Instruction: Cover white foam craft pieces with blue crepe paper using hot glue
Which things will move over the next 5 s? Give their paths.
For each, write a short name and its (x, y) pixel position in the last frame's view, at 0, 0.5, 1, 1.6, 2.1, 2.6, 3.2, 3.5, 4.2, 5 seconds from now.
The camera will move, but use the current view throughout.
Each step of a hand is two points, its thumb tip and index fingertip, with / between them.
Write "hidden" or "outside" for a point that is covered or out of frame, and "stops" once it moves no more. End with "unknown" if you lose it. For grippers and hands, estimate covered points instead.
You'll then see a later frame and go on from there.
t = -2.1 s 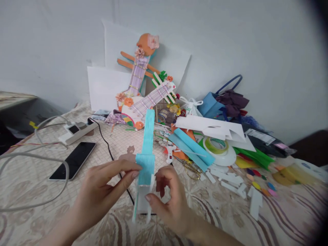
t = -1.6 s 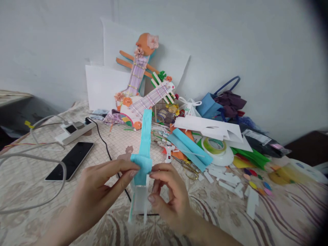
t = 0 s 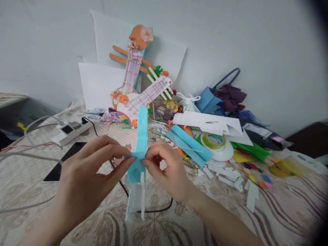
white foam guitar with blue crepe paper: (138, 161) (142, 159) (142, 162) (144, 160) (143, 161) (143, 158) (140, 159) (136, 161) (134, 168) (132, 170)
white hot glue gun: (165, 141) (165, 141) (165, 141) (165, 141) (167, 146) (175, 141) (173, 152) (173, 152) (174, 154) (192, 166)
right hand: (144, 161)/(147, 165) (150, 163)/(150, 162) (157, 186)/(151, 183) (167, 171)/(163, 169) (164, 150)/(168, 153) (176, 149)/(175, 151) (172, 158)/(174, 162) (172, 158)/(174, 162) (173, 161)/(176, 164) (193, 178)/(188, 189)

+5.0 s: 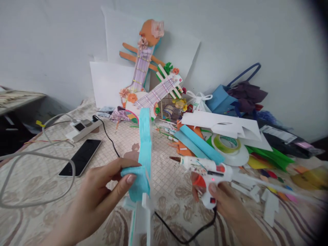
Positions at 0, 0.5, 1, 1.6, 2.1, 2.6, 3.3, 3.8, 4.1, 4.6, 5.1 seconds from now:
white hot glue gun: (206, 173) hidden hidden (197, 234) (199, 228) (197, 231) (198, 229) (197, 229) (196, 228) (197, 228) (194, 229)
left hand: (135, 175)/(141, 172) (125, 182)/(132, 176) (130, 178)/(136, 176) (135, 179)/(136, 178) (134, 181)/(140, 177) (133, 179)/(138, 176) (131, 178)/(136, 176) (132, 181)/(138, 176) (131, 179)/(135, 176) (128, 181)/(137, 175) (131, 179)/(134, 176)

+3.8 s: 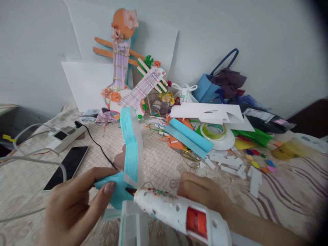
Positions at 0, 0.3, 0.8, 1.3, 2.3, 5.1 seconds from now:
white hot glue gun: (180, 218) (180, 217) (182, 217) (180, 218) (187, 218) (171, 147)
left hand: (113, 184)/(119, 178) (112, 182)/(118, 178) (109, 184)/(119, 177) (112, 182)/(117, 178) (112, 186)/(122, 184) (118, 186)/(127, 178)

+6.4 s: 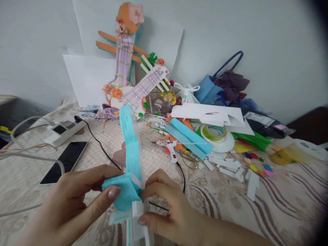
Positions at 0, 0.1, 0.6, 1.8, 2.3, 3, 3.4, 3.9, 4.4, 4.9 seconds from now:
left hand: (119, 189)/(129, 178) (119, 190)/(130, 177) (120, 192)/(130, 179) (121, 195)/(130, 182) (120, 193)/(131, 178) (120, 194)/(131, 179) (119, 196)/(130, 182) (123, 196)/(134, 181) (122, 195)/(132, 180) (114, 201)/(123, 183)
right hand: (137, 226)/(138, 206) (136, 230)/(136, 203) (135, 232)/(137, 204) (130, 235)/(136, 212) (136, 233)/(143, 214) (138, 228)/(141, 213) (138, 231)/(141, 211) (130, 239)/(137, 215) (136, 234)/(143, 211) (138, 231)/(143, 213)

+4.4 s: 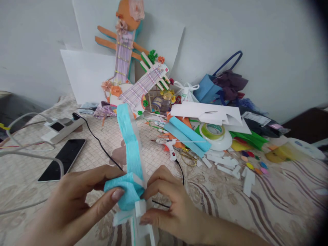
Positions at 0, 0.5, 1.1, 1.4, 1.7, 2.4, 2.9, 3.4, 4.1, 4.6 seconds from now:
white foam guitar with blue crepe paper: (134, 176) (134, 176) (134, 169) (136, 166) (140, 166) (141, 160) (133, 152) (125, 147) stops
left hand: (123, 190)/(133, 176) (115, 196)/(124, 178) (127, 181)/(133, 174) (125, 178)/(133, 160) (119, 183)/(123, 183) (131, 179)/(146, 171) (126, 162)/(141, 158) (128, 159)/(137, 159) (127, 156)/(134, 158) (127, 155)/(134, 156)
right hand: (137, 227)/(143, 206) (139, 224)/(144, 208) (142, 204)/(147, 196) (146, 199)/(150, 193) (151, 199)/(152, 193) (153, 187)/(155, 184) (150, 166)/(153, 166) (145, 164)/(149, 162) (147, 162)/(148, 160) (147, 160)/(147, 158)

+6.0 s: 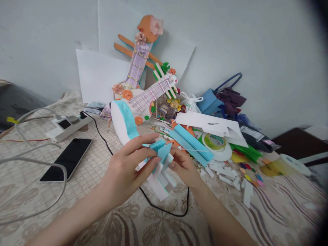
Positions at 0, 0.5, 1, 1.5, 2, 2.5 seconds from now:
white hot glue gun: (178, 150) (178, 150) (178, 150) (178, 150) (177, 151) (192, 149)
left hand: (155, 157)/(159, 160) (156, 155)/(158, 155) (155, 150)/(164, 143) (154, 150)/(163, 138) (157, 152)/(174, 143) (155, 152)/(170, 142)
right hand: (169, 164)/(166, 164) (170, 163)/(168, 166) (171, 164)/(165, 164) (185, 153)/(183, 156) (175, 155)/(178, 158) (193, 156)/(191, 158)

